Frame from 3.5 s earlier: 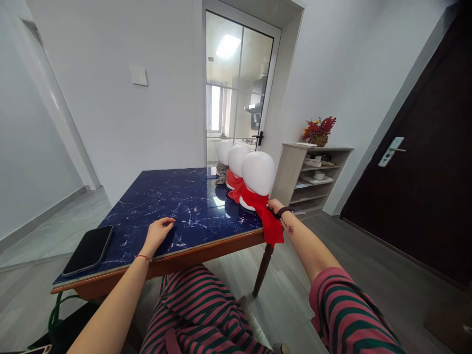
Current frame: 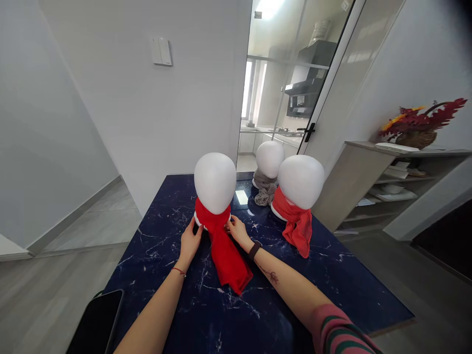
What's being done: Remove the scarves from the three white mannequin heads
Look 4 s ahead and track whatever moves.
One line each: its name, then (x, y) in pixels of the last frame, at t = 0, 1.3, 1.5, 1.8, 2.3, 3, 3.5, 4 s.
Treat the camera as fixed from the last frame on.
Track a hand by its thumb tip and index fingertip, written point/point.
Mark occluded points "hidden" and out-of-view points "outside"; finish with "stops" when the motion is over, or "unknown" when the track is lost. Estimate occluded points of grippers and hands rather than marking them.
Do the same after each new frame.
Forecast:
bright red scarf: (220, 236) (222, 247) (222, 246) (221, 245) (219, 244) (218, 240) (219, 237) (217, 234)
left hand: (202, 224)/(197, 215) (215, 228)/(213, 225) (213, 230)/(212, 227) (209, 236)/(211, 231) (207, 234)/(209, 229) (206, 234)/(205, 237) (212, 231)/(213, 224) (204, 236)/(207, 235)
right hand: (226, 220)/(226, 218) (221, 230)/(218, 227) (220, 231)/(219, 228) (220, 231)/(220, 231) (222, 230)/(222, 231) (224, 228)/(224, 229) (227, 226)/(228, 229) (229, 226)/(229, 228)

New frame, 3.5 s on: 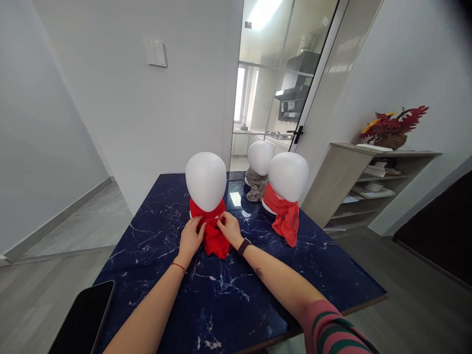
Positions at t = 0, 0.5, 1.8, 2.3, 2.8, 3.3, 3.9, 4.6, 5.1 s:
bright red scarf: (212, 230) (209, 228) (205, 225) (209, 228) (218, 237) (202, 231) (209, 231) (203, 212) (203, 226)
left hand: (204, 223)/(205, 218) (196, 229)/(199, 228) (182, 230)/(180, 219) (202, 227)/(209, 227) (214, 232)/(214, 235) (176, 225)/(173, 213) (175, 223)/(161, 216) (204, 221)/(193, 211) unknown
right hand: (220, 220)/(220, 222) (221, 220)/(221, 222) (228, 217)/(223, 217) (230, 217)/(225, 216) (230, 215)/(226, 214) (245, 209)/(241, 203) (240, 216)/(235, 205) (227, 217)/(221, 208) (238, 228)/(225, 219)

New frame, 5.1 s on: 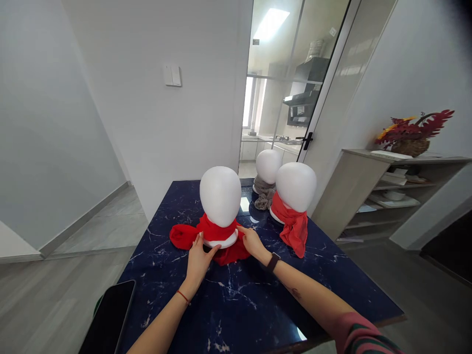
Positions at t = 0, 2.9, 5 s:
white mannequin head: (220, 201) (220, 212) (219, 213)
bright red scarf: (213, 233) hidden (284, 238)

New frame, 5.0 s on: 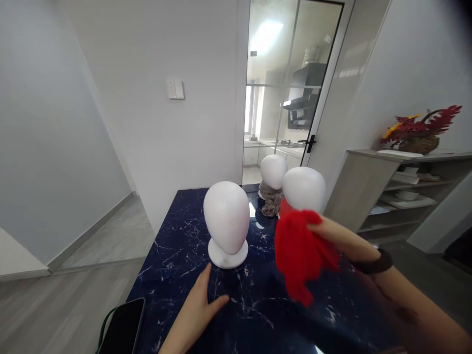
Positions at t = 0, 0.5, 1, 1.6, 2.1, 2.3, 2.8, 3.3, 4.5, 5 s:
white mannequin head: (227, 222) (227, 221) (206, 201) (183, 181) (181, 181) (182, 183) stops
white mannequin head: (303, 194) (303, 194) (303, 194) (303, 194) (303, 194) (303, 194) (303, 194) (303, 194) (262, 201) (229, 213)
bright red scarf: (301, 250) (233, 178) (226, 201) stops
coral red scarf: (285, 206) (285, 206) (285, 206) (285, 206) (285, 206) (285, 206) (285, 206) (303, 226) (266, 241) (240, 259)
left hand: (223, 294)/(213, 262) (236, 251)/(212, 233) (216, 225)/(204, 216) (192, 197)/(182, 194) (191, 197)/(181, 194) (189, 200)/(180, 195) (193, 205)/(179, 199) (214, 231)/(206, 224) (242, 254)/(240, 235) (228, 248)/(220, 234)
right hand: (296, 224)/(290, 220) (231, 177)/(231, 176) (273, 249)/(270, 245) (276, 255)/(274, 259) (274, 254)/(274, 260) (275, 254)/(274, 261) (275, 253)/(274, 259) (314, 225)/(315, 224) (274, 230)/(276, 224) (243, 244)/(246, 238)

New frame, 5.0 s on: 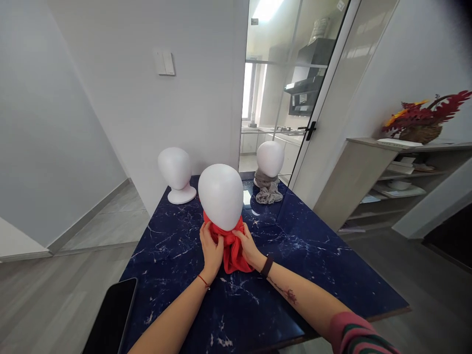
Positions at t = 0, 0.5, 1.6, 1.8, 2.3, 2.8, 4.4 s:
coral red scarf: (230, 244) (229, 245) (225, 242) (227, 240) (225, 245) (224, 247) (262, 219)
left hand: (219, 233)/(211, 220) (217, 237)/(205, 234) (206, 235)/(198, 236) (200, 234)/(195, 235) (195, 227)/(196, 227) (201, 232)/(193, 223) (217, 238)/(199, 222)
right hand: (234, 230)/(237, 224) (237, 233)/(239, 229) (246, 222)/(251, 222) (252, 218)/(257, 218) (262, 213)/(263, 210) (257, 207)/(258, 205) (266, 215)/(263, 208)

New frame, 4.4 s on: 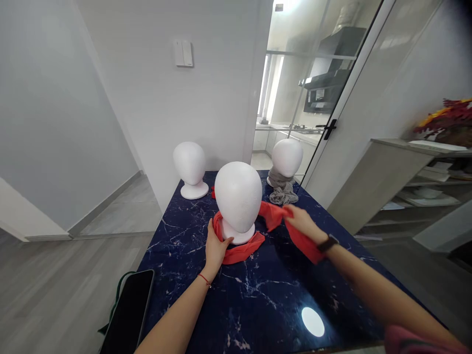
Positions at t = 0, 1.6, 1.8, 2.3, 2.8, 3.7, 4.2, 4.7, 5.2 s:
white mannequin head: (238, 201) (237, 200) (237, 200) (236, 199) (178, 188) stops
coral red scarf: (277, 219) hidden (304, 235) (289, 243) (268, 225) (227, 222) (230, 218) (227, 213) (222, 210)
left hand: (231, 236)/(213, 218) (241, 251)/(247, 251) (238, 232)/(215, 215) (246, 224)/(226, 210) (195, 211)/(172, 205) (191, 218)/(166, 218) (252, 229)/(244, 214) (233, 222)/(236, 214) (230, 219)/(229, 210)

